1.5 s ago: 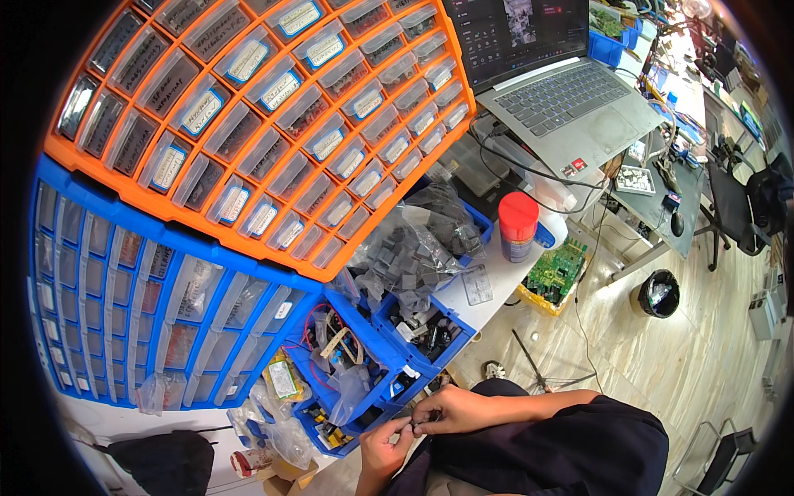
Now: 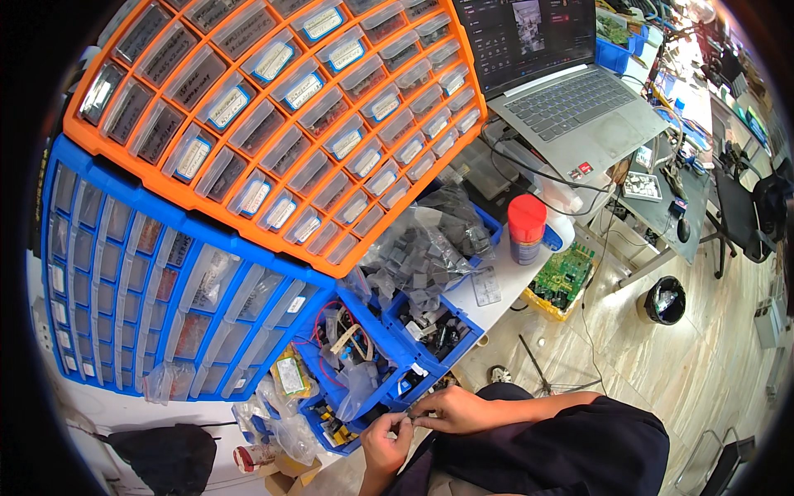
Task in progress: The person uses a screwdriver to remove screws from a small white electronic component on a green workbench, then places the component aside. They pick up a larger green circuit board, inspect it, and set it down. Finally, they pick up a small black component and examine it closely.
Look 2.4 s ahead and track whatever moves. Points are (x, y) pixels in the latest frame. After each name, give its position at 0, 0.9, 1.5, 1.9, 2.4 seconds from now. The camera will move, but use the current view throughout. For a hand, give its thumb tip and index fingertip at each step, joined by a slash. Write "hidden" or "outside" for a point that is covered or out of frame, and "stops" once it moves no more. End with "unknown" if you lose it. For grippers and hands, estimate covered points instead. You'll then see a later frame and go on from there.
small black component: (429, 414) (438, 403) (435, 407) (428, 416) (410, 447)
left hand: (407, 421)/(404, 419) (377, 461)/(377, 467) (381, 478)/(378, 482) (377, 474)/(379, 473) (390, 456)/(383, 452)
right hand: (420, 425)/(415, 416) (423, 414)/(422, 409) (419, 419)/(415, 413) (412, 428)/(409, 422) (397, 459)/(392, 452)

